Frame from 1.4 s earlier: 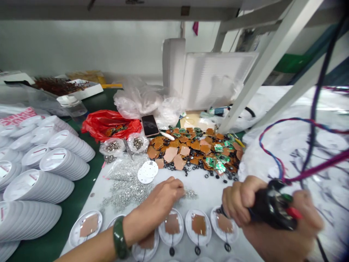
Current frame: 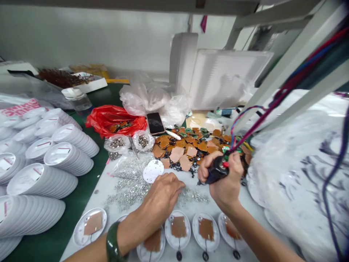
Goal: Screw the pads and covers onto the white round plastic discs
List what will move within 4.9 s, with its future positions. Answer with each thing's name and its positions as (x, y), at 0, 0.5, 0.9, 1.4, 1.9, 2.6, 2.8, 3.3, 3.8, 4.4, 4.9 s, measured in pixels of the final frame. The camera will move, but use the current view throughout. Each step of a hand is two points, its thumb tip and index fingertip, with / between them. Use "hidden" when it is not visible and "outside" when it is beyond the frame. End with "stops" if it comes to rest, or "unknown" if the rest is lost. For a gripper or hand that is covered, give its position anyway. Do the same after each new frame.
black electric screwdriver: (219, 169) (253, 189) (264, 215) (247, 231) (207, 228) (214, 201) (217, 200) (231, 209) (231, 208) (247, 221) (192, 212)
left hand: (181, 188)/(187, 191) (199, 203)/(196, 204) (193, 215)/(190, 217) (183, 233)/(188, 233) (181, 240)/(183, 237) (180, 240)/(183, 235) (181, 239)/(183, 239) (184, 216)/(188, 213) (187, 219)/(189, 209) (183, 221)/(186, 232) (182, 250)/(182, 236)
right hand: (234, 150)/(210, 167) (293, 162)/(242, 189) (324, 177)/(257, 216) (290, 193)/(233, 235) (223, 205)/(195, 234) (236, 178)/(205, 203) (234, 181)/(206, 200) (263, 180)/(220, 211) (260, 182)/(220, 208) (294, 181)/(241, 227) (206, 187)/(181, 216)

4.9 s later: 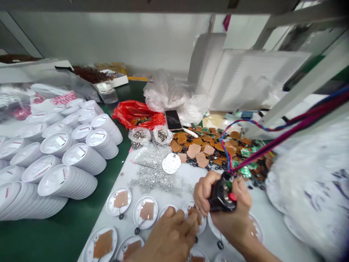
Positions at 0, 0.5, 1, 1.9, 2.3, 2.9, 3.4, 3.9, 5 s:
black electric screwdriver: (221, 195) (209, 196) (246, 192) (248, 200) (197, 208) (184, 214) (231, 193) (256, 200) (224, 199)
left hand: (197, 236)/(197, 224) (199, 237)/(198, 223) (195, 230)/(198, 223) (193, 219)/(188, 223) (169, 232)/(175, 227) (170, 228)/(174, 227) (163, 231)/(174, 224) (203, 215)/(203, 211) (182, 225)/(173, 223)
right hand: (236, 176)/(208, 198) (215, 179)/(196, 202) (268, 178)/(234, 192) (289, 166)/(246, 204) (215, 184)/(185, 214) (187, 202)/(170, 228) (251, 175)/(222, 192) (300, 175)/(249, 200) (257, 165)/(216, 201)

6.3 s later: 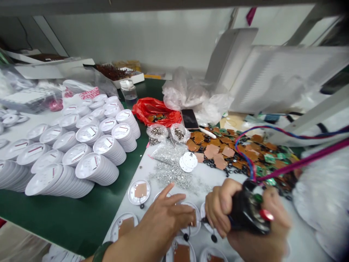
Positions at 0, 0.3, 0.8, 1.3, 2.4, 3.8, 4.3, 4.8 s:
black electric screwdriver: (245, 210) (225, 209) (218, 218) (246, 189) (251, 184) (230, 183) (220, 181) (230, 179)
left hand: (188, 219)/(197, 227) (190, 220)/(193, 225) (189, 224)/(191, 228) (184, 220)/(195, 219) (190, 204)/(193, 211) (186, 224)/(191, 220) (182, 212)/(188, 216) (191, 191)/(190, 197)
right hand: (268, 187)/(228, 213) (241, 190)/(211, 215) (230, 203)/(201, 228) (276, 172)/(234, 189) (290, 156)/(244, 190) (249, 165)/(217, 187) (239, 163)/(213, 182) (256, 157)/(220, 179)

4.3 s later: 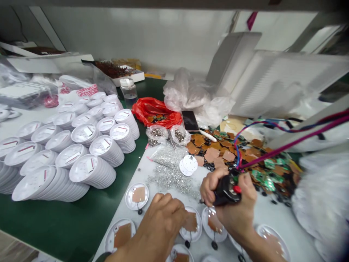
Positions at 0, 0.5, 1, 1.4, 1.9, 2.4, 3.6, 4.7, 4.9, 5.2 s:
black electric screwdriver: (226, 190) (238, 189) (229, 187) (190, 190) (186, 194) (177, 192) (224, 186) (205, 180) (212, 182) (211, 182)
left hand: (182, 218)/(188, 223) (192, 196)/(191, 202) (181, 202)/(180, 205) (165, 207)/(169, 210) (170, 213)/(167, 213) (165, 217)/(170, 214) (169, 204)/(179, 196) (178, 203)/(176, 203) (174, 202)/(176, 206) (174, 207)/(172, 209)
right hand: (247, 172)/(218, 190) (268, 167)/(227, 189) (263, 158)/(220, 187) (214, 158)/(181, 195) (211, 158)/(176, 197) (190, 171)/(168, 196) (249, 162)/(213, 189) (230, 155)/(195, 185) (237, 154)/(202, 186) (239, 155)/(202, 187)

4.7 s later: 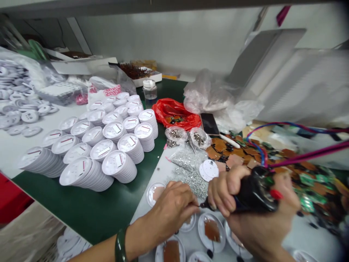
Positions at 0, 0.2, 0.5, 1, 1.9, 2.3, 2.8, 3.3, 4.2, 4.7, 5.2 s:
black electric screwdriver: (252, 192) (260, 195) (258, 195) (225, 210) (231, 236) (247, 196) (239, 194) (265, 201) (215, 192) (203, 190) (214, 190)
left hand: (200, 209)/(198, 208) (196, 208)/(198, 211) (196, 212)/(194, 214) (187, 218)/(188, 221) (190, 223)/(190, 220) (195, 244)/(189, 217) (194, 208)/(200, 207) (206, 211)/(204, 209) (190, 227)/(191, 218) (192, 229)/(187, 224) (184, 233)/(188, 225)
right hand: (285, 168)/(238, 195) (292, 168)/(247, 198) (296, 169)/(248, 199) (245, 188)/(212, 215) (253, 219)/(210, 242) (271, 178)/(232, 195) (260, 178)/(227, 196) (300, 173)/(252, 200) (236, 171)/(205, 194) (214, 171)/(192, 194) (226, 171)/(197, 193)

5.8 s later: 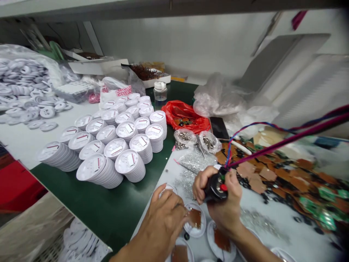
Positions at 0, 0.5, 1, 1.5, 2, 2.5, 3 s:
black electric screwdriver: (215, 187) (236, 188) (239, 185) (222, 178) (201, 180) (180, 174) (196, 173)
left hand: (186, 214)/(189, 220) (195, 199)/(192, 202) (184, 188)/(185, 194) (180, 199)/(181, 205) (156, 202)/(172, 198) (163, 214)/(175, 202) (163, 209)/(172, 203)
right hand: (232, 172)/(206, 189) (262, 168)/(223, 190) (270, 161)/(227, 186) (248, 149)/(214, 180) (222, 156)/(191, 184) (190, 156)/(172, 177) (209, 158)/(181, 179)

